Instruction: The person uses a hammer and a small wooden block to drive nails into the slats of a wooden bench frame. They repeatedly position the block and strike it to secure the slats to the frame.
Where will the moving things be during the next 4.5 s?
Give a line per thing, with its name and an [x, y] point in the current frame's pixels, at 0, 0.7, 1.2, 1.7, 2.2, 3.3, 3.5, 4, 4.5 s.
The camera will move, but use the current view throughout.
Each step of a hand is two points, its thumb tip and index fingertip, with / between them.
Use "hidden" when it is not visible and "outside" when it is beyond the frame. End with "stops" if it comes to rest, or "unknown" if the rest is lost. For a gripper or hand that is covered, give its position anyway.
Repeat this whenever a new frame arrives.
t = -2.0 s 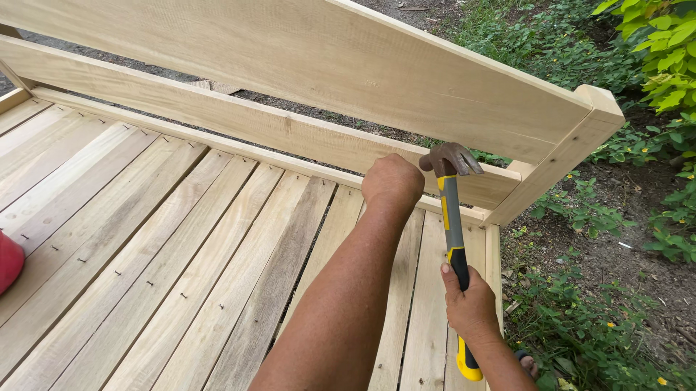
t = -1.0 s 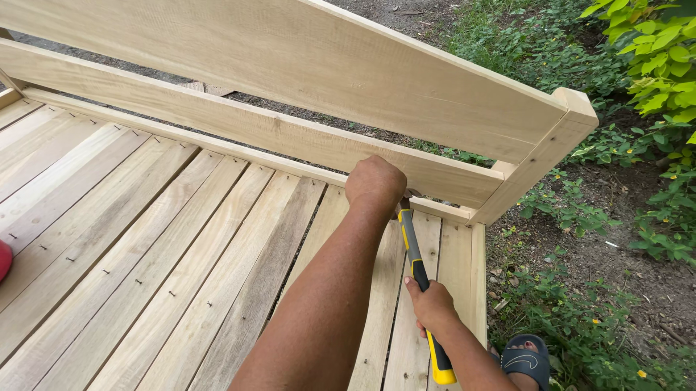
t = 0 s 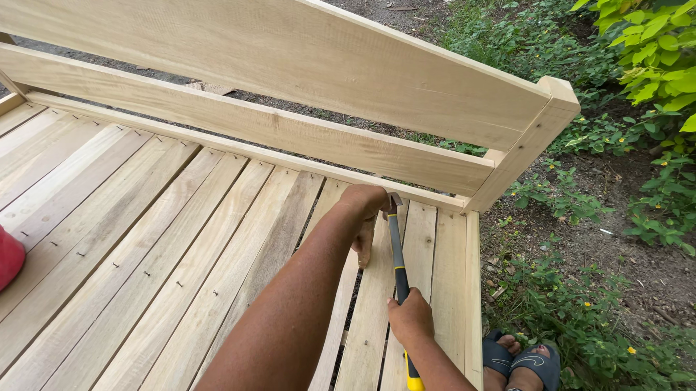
claw hammer with yellow, gray and black handle: [399, 269] [406, 276] [402, 285] [412, 277] [405, 286] [408, 289] [423, 291] [396, 290] [391, 294]
small wooden block: [364, 241] [363, 239] [365, 255] [380, 228] [388, 218] [344, 222] [333, 224] [377, 203] [361, 211]
left hand: [386, 206]/[385, 204] [370, 241]/[365, 222] [375, 276]/[364, 242] [391, 241]/[383, 207] [401, 223]/[393, 199] [344, 217]/[338, 196] [328, 215]/[325, 197] [386, 194]/[377, 171] [372, 200]/[364, 178]
right hand: [390, 299]/[405, 301] [393, 307]/[405, 309] [389, 316]/[401, 320] [393, 283]/[401, 292] [387, 306]/[395, 311] [394, 309]/[400, 312] [409, 313]/[418, 315] [390, 331]/[407, 320] [391, 334]/[407, 322]

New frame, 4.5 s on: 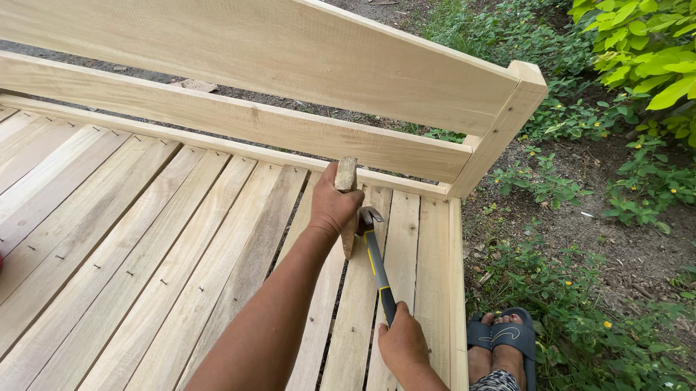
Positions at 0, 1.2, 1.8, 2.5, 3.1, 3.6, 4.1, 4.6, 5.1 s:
claw hammer with yellow, gray and black handle: [382, 285] [384, 281] [388, 275] [390, 271] [391, 274] [392, 278] [392, 283] stops
small wooden block: [348, 204] [331, 199] [336, 204] [323, 223] [361, 299] [285, 216] [309, 209] [311, 190] [321, 186]
left hand: [358, 192]/[349, 171] [328, 159]/[320, 155] [338, 177]/[336, 168] [322, 221]/[312, 191] [351, 362]/[364, 335] [296, 222]/[270, 196] [320, 219]/[308, 184] [313, 192]/[296, 152] [331, 191]/[318, 161]
right hand: [382, 324]/[398, 312] [385, 322]/[399, 311] [390, 314]/[404, 303] [391, 310]/[405, 300] [385, 312]/[399, 302] [385, 315]/[403, 304] [388, 323]/[405, 308] [389, 328]/[405, 314] [383, 327]/[400, 320]

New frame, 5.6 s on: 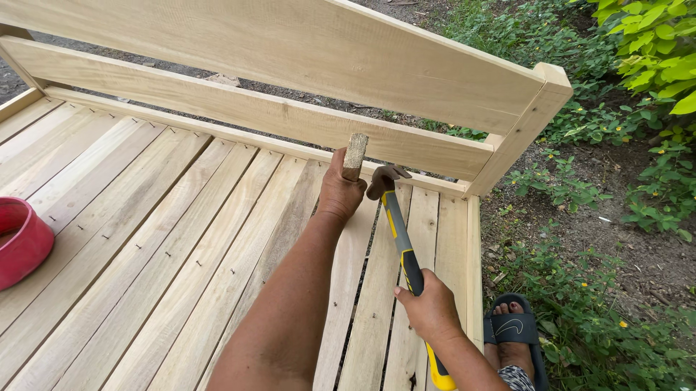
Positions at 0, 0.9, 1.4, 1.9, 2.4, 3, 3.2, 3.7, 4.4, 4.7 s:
claw hammer with yellow, gray and black handle: [406, 252] [402, 221] [399, 226] [401, 229] [399, 230] [405, 226] [399, 235] [397, 245] [398, 276] [406, 275]
small wooden block: [353, 165] [340, 181] [343, 183] [339, 185] [338, 185] [339, 179] [339, 186] [336, 185] [342, 179] [344, 178]
left hand: [360, 182]/[351, 151] [348, 183]/[337, 158] [353, 189]/[343, 159] [346, 186]/[336, 157] [349, 190]/[338, 158] [346, 191]/[336, 162] [347, 192]/[336, 163] [347, 191]/[337, 166] [352, 196]/[340, 167] [354, 196]/[344, 169]
right hand: [396, 289]/[414, 290] [396, 271]/[412, 257] [400, 271]/[414, 258] [405, 279]/[416, 264] [405, 277]/[415, 262] [403, 273]/[414, 260] [401, 280]/[411, 266] [393, 288]/[404, 275] [404, 316]/[412, 306] [405, 311]/[416, 305]

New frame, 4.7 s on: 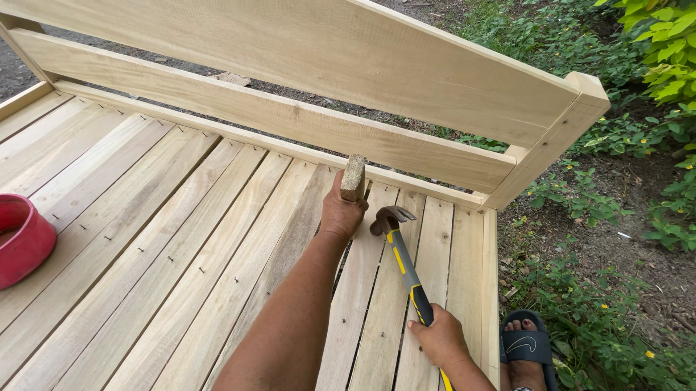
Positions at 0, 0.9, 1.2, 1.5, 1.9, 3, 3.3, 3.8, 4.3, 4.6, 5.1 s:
claw hammer with yellow, gray and black handle: [413, 285] [422, 235] [436, 222] [423, 237] [422, 239] [432, 215] [422, 251] [428, 277] [456, 265] [456, 246] [454, 232]
right hand: [411, 322]/[423, 316] [414, 265]/[427, 266] [420, 258]/[431, 257] [416, 267]/[432, 267] [417, 271]/[430, 271] [420, 250]/[438, 256] [413, 279]/[428, 277] [429, 314]/[442, 315] [479, 280]/[483, 271] [483, 253]/[477, 246] [485, 245]/[475, 234]

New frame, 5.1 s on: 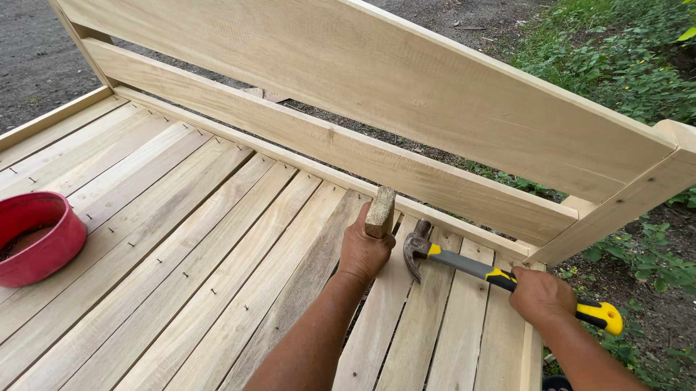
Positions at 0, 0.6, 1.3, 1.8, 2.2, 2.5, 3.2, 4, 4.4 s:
claw hammer with yellow, gray and black handle: [489, 273] [483, 271] [469, 290] [448, 269] [451, 275] [460, 265] [466, 257] [426, 292] [428, 296]
small wooden block: [381, 214] [382, 215] [390, 210] [392, 209] [393, 210] [390, 209] [390, 208] [406, 225] [375, 297]
left hand: [386, 236]/[379, 204] [389, 237]/[380, 203] [395, 230]/[389, 202] [398, 231]/[392, 201] [399, 231]/[392, 200] [396, 230]/[390, 200] [395, 230]/[389, 200] [407, 245]/[402, 215] [385, 310]/[382, 274]
right hand: [524, 293]/[513, 279] [518, 286]/[507, 279] [461, 318]/[469, 326] [444, 292]/[458, 303] [443, 298]/[456, 307] [453, 287]/[461, 302] [457, 277]/[463, 292] [414, 307]/[428, 327] [417, 316]/[430, 331]

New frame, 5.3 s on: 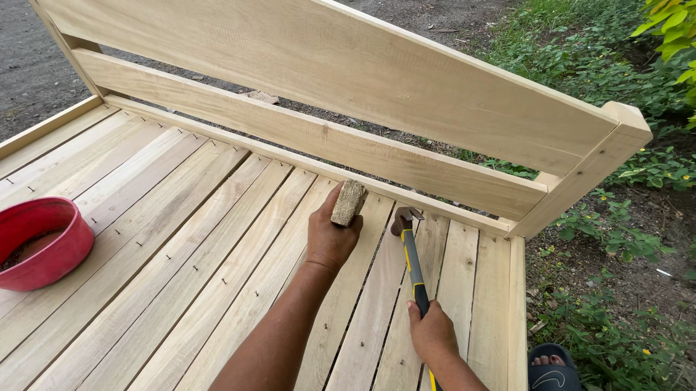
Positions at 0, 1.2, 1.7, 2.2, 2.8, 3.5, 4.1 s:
claw hammer with yellow, gray and black handle: [419, 285] [421, 286] [428, 247] [416, 245] [416, 254] [414, 248] [423, 237]
small wooden block: [348, 204] [350, 209] [355, 212] [354, 218] stops
left hand: [358, 214]/[348, 180] [352, 231]/[346, 196] [354, 235]/[354, 198] [354, 239]/[351, 203] stops
right hand: [411, 303]/[422, 316] [416, 341]/[427, 346] [425, 296]/[435, 306] [415, 282]/[431, 292] [417, 291]/[434, 298] [419, 297]/[433, 292] [421, 285]/[433, 276]

